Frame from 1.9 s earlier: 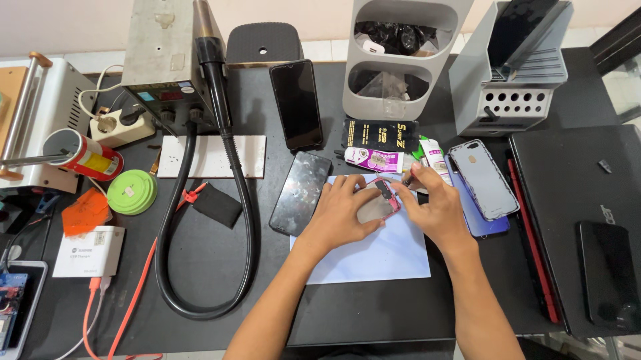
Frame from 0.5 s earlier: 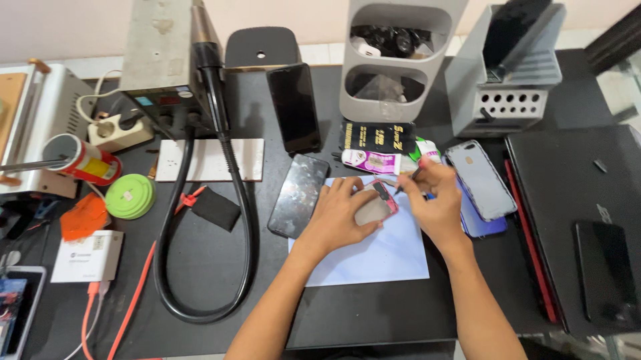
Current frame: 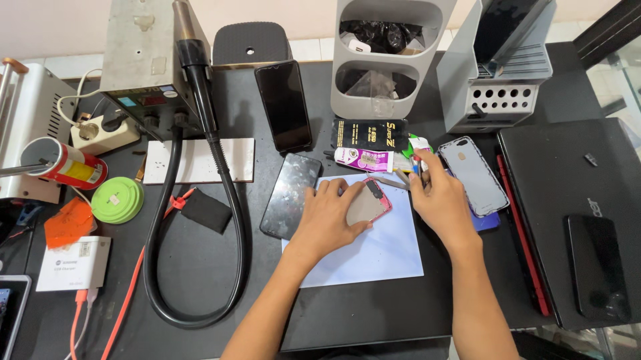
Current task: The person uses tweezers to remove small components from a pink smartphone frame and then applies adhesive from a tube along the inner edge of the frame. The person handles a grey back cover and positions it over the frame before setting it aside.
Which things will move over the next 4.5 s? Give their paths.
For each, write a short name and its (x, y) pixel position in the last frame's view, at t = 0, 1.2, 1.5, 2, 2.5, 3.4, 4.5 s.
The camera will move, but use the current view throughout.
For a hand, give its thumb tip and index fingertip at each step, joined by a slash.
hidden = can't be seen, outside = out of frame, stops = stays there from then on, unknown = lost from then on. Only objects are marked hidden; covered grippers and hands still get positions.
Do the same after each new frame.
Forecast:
pink smartphone frame: (365, 206) (368, 211) (369, 180) (372, 200) (377, 220) (361, 210) (364, 202)
left hand: (369, 228)/(363, 184) (365, 208)/(355, 184) (332, 172)/(332, 159) (341, 180)/(343, 169) (352, 191)/(360, 181) (348, 185)/(355, 178) (345, 183)/(349, 173)
right hand: (413, 179)/(418, 154) (383, 204)/(380, 195) (401, 180)/(401, 175) (381, 197)/(378, 195) (384, 192)/(370, 191) (388, 179)/(368, 174) (385, 183)/(375, 188)

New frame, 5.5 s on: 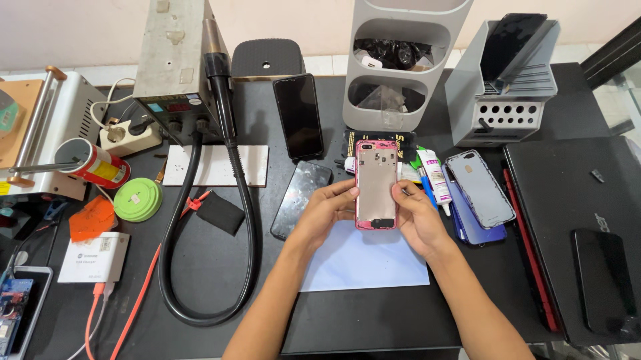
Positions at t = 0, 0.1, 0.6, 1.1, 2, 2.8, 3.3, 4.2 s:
right hand: (399, 186)/(393, 188) (398, 187)/(392, 188) (404, 181)/(396, 185) (396, 187)/(389, 189) (389, 193)/(386, 190) (384, 198)/(386, 187) stops

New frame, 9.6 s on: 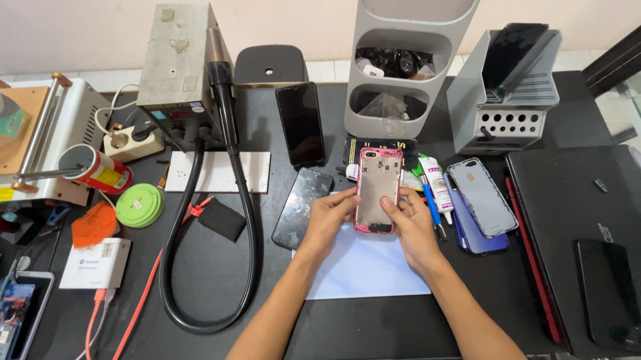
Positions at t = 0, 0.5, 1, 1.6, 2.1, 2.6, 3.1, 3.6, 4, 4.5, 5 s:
left hand: (357, 199)/(362, 191) (356, 203)/(362, 190) (356, 199)/(363, 190) (356, 204)/(363, 191) (358, 201)/(356, 195) (356, 205)/(354, 202) (349, 201)/(348, 200) (353, 198)/(353, 197) stops

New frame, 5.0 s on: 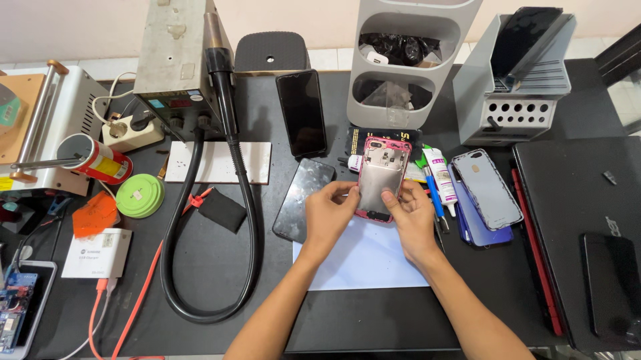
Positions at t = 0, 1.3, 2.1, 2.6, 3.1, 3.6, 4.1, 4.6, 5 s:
pink smartphone frame: (382, 180) (382, 180) (381, 180) (382, 178) (377, 183) (378, 183) (379, 190) (377, 237) (373, 234)
left hand: (357, 189)/(355, 186) (357, 187)/(357, 187) (355, 189)/(356, 187) (357, 187)/(357, 187) (356, 192)/(351, 193) (353, 191)/(348, 192) (339, 175)/(339, 195) (329, 169)/(335, 172) (326, 173)/(310, 158)
right hand: (386, 194)/(390, 183) (387, 193)/(391, 181) (386, 194)/(389, 184) (386, 193)/(390, 181) (381, 198)/(385, 187) (382, 197)/(386, 187) (395, 191)/(389, 182) (378, 217)/(380, 215) (364, 239)/(374, 214)

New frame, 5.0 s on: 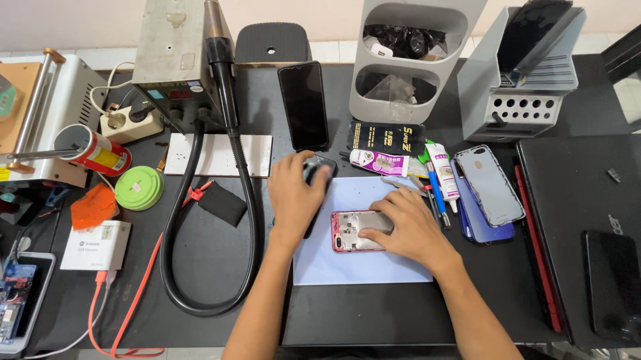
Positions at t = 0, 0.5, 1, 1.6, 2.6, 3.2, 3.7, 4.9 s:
smudged black phone screen: (304, 196) (306, 194) (308, 193) (309, 192) (309, 190) (307, 190) (307, 191) (306, 182)
left hand: (326, 170)/(310, 154) (333, 185)/(310, 153) (335, 186)/(315, 153) (336, 186)/(316, 156) (337, 183)/(319, 157) (334, 185)/(318, 158) (335, 185)/(317, 159) (323, 165)/(300, 149)
right hand: (363, 236)/(374, 211) (364, 236)/(370, 210) (389, 199)/(393, 195) (395, 190)/(397, 183) (456, 147)/(445, 146) (421, 172)/(427, 167) (409, 177)/(419, 173) (416, 164)/(415, 156)

